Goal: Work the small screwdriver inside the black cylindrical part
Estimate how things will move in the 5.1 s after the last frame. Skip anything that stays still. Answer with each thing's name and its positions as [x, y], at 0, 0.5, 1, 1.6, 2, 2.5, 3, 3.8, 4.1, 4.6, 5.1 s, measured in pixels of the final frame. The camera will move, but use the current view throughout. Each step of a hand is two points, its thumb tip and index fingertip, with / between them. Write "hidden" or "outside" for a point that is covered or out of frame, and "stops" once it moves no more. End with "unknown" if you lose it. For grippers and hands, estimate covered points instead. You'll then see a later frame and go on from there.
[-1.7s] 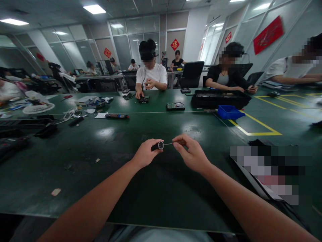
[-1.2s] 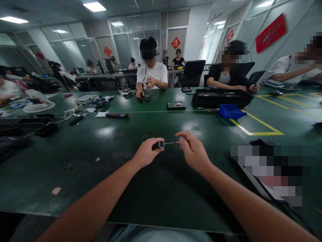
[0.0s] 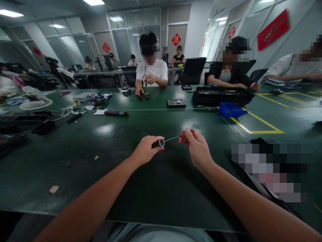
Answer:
small round metal insert: [162, 143] [163, 143] [162, 143] [162, 143] [161, 142] [163, 143] [163, 144] [163, 145] [163, 147] [165, 154] [165, 154]
right hand: [184, 129]/[182, 133] [182, 131]/[179, 134] [176, 137]/[177, 139] [180, 137]/[174, 134] [180, 135]/[177, 134] [185, 129]/[182, 135] [184, 132]/[180, 135] [180, 135]/[177, 137] [179, 136]/[176, 139] [178, 135]/[178, 138] [176, 137]/[176, 139]

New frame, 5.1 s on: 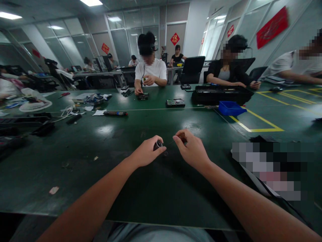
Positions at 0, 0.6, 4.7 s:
black cylindrical part with silver rim: [157, 145] [161, 154] [41, 141]
left hand: [165, 148]/[163, 144] [166, 157]/[166, 153] [43, 141]/[40, 135]

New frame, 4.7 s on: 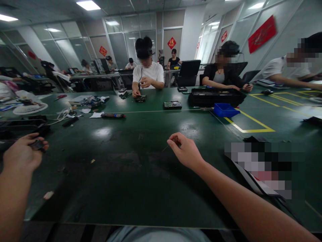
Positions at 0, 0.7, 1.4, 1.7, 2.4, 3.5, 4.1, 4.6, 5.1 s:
small red-handled screwdriver: [169, 145] [172, 141] [170, 140] [169, 140] [170, 140] [169, 143] [169, 140] [175, 139] [174, 135]
black cylindrical part with silver rim: [37, 145] [145, 143] [154, 146] [154, 145] [154, 145] [153, 145] [153, 145] [156, 147] [155, 144]
small round metal insert: hidden hidden [157, 145] [157, 144] [156, 144] [156, 144] [156, 144] [170, 155] [170, 155]
left hand: [39, 145]/[36, 138] [147, 143]/[153, 136] [156, 149]/[160, 140] [158, 149]/[160, 141] [158, 149]/[160, 140] [157, 149]/[160, 140] [158, 149]/[160, 139] [160, 151]/[162, 142] [159, 148]/[161, 138]
right hand: [169, 141]/[169, 141] [171, 137]/[171, 140] [174, 136]/[172, 135] [172, 138]/[171, 136] [172, 136]/[175, 142] [173, 140]/[168, 135] [174, 135]/[171, 137] [182, 129]/[179, 135] [179, 132]/[178, 131]

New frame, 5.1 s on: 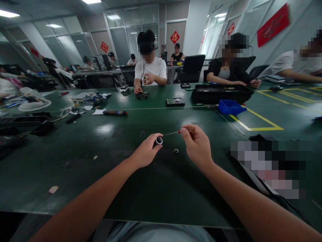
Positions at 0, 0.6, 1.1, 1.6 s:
black cylindrical part with silver rim: [157, 141] [174, 151] [166, 149] [127, 131]
left hand: [161, 145]/[163, 135] [178, 154]/[177, 150] [171, 152]/[169, 150] [129, 125]/[133, 123]

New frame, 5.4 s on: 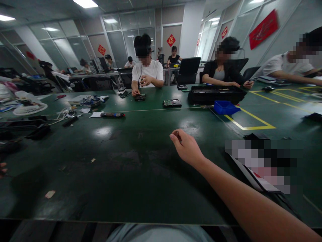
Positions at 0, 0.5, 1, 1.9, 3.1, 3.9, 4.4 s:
black cylindrical part with silver rim: hidden hidden hidden [157, 147] [153, 142] stops
small round metal insert: hidden hidden hidden [160, 147] [156, 141] stops

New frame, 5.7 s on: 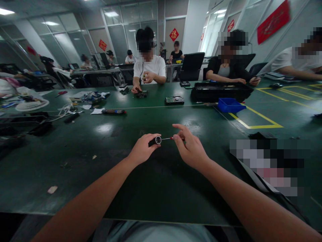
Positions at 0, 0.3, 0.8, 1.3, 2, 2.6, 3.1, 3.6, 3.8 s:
right hand: [175, 136]/[171, 126] [174, 135]/[170, 135] [176, 134]/[173, 133] [181, 126]/[179, 132] [179, 128]/[177, 131] [175, 131]/[177, 137] [174, 135]/[172, 139] [177, 132]/[173, 131] [179, 128]/[175, 131]

